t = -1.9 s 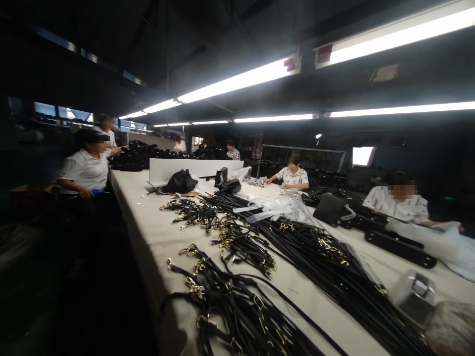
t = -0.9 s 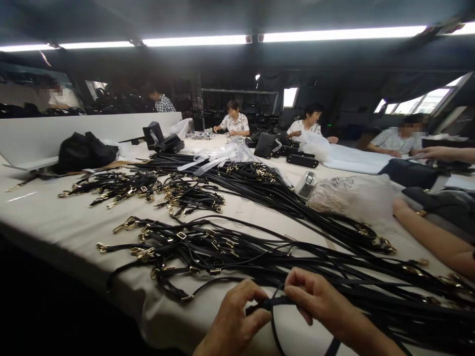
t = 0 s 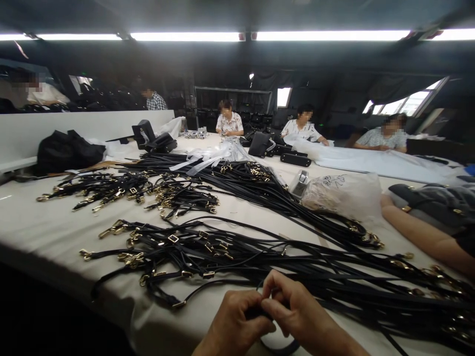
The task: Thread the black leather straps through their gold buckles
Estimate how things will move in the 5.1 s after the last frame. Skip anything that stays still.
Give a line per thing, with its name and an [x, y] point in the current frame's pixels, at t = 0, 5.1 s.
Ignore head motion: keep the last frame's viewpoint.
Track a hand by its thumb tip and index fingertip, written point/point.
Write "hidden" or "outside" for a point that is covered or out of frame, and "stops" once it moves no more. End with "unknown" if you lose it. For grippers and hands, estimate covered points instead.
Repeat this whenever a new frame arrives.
left hand: [267, 327]/[276, 323] [217, 210]/[216, 211]
right hand: [266, 302]/[267, 302] [248, 205]/[249, 211]

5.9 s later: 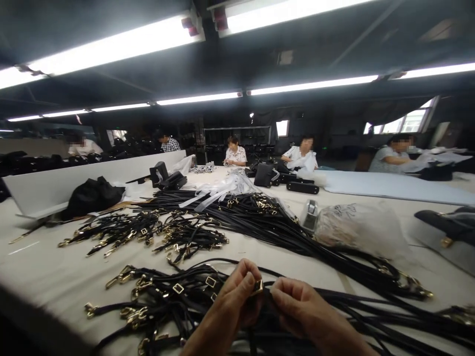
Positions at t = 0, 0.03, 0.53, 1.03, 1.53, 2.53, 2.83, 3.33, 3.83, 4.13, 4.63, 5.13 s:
long black leather strap: [272, 295] [274, 300] [318, 331] [357, 339] [365, 328] [348, 338] [349, 346] outside [304, 342] outside [302, 355] outside
short black strap with gold buckle: [258, 288] [264, 294] [310, 320] [328, 350] outside [311, 347] [308, 348] outside outside [295, 352] [283, 353] outside
left hand: [257, 271]/[256, 281] [262, 275]/[261, 287] [314, 337]/[314, 321] [328, 349]/[336, 350] outside [317, 344]/[314, 334] [314, 346]/[311, 327] outside outside/[314, 348] outside outside outside
right hand: [271, 285]/[276, 306] [274, 289]/[279, 311] [321, 312]/[303, 308] [361, 286]/[326, 285] [368, 273]/[350, 268] [329, 341]/[322, 343] [323, 347]/[318, 342] outside/[310, 327] [314, 340]/[299, 325] [303, 308]/[279, 304] [308, 350]/outside outside

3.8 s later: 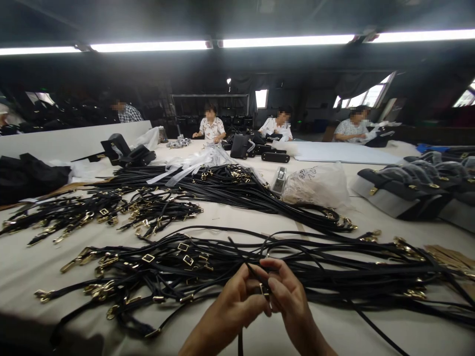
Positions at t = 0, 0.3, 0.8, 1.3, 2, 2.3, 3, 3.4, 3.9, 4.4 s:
long black leather strap: [260, 279] [268, 296] [256, 289] [255, 294] [251, 299] [255, 306] [252, 305] [250, 302] [251, 299] [251, 290]
short black strap with gold buckle: [263, 291] [252, 287] [243, 290] [243, 295] [243, 301] [245, 309] [243, 307] [242, 304] [240, 301] [233, 291]
left hand: [269, 290]/[267, 282] [264, 298]/[268, 288] [250, 301]/[246, 292] [244, 312]/[240, 295] [239, 313]/[240, 302] [246, 321]/[247, 303] [242, 317]/[241, 306] [243, 311]/[240, 302] [239, 306]/[237, 298] [235, 294]/[231, 289]
right hand: [268, 275]/[258, 267] [258, 254]/[240, 255] [261, 284]/[273, 306] [258, 293]/[265, 312] [249, 299]/[255, 318] [254, 301]/[265, 323] [245, 307]/[255, 324] [243, 304]/[253, 324] [249, 294]/[257, 308] [235, 308]/[235, 281]

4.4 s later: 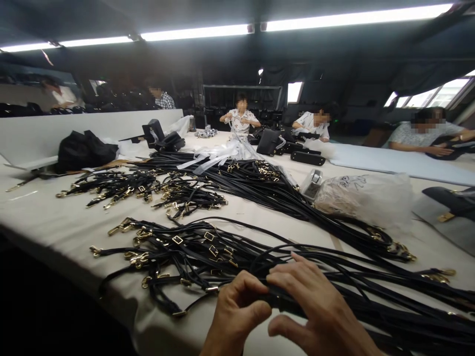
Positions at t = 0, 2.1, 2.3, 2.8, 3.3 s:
long black leather strap: [288, 304] [280, 337] [285, 337] [260, 312] [261, 314]
left hand: [270, 303]/[263, 295] [240, 337]/[245, 340] [257, 333]/[262, 334] [240, 328]/[246, 319] [265, 326]/[271, 313]
right hand: [268, 317]/[269, 288] [324, 342]/[298, 321] [300, 332]/[288, 320] [271, 305]/[279, 332] [263, 298]/[280, 332]

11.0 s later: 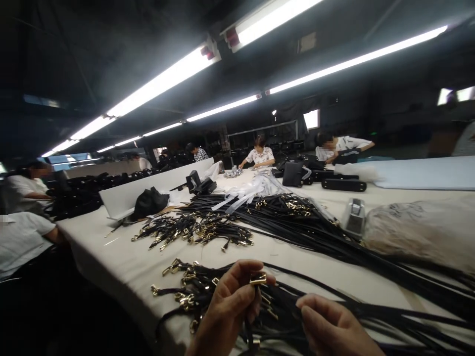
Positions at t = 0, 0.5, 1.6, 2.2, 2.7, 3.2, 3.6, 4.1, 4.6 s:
long black leather strap: [295, 309] [309, 334] outside outside outside [308, 355] outside outside outside
short black strap with gold buckle: [258, 281] [301, 344] outside outside outside outside outside outside outside
left hand: [256, 283]/[260, 266] outside/[322, 345] outside outside outside/[334, 341] outside outside outside outside
right hand: [302, 308]/[297, 321] [304, 327]/[297, 299] outside outside outside/[322, 355] [297, 335]/[283, 331] [321, 355]/outside outside outside

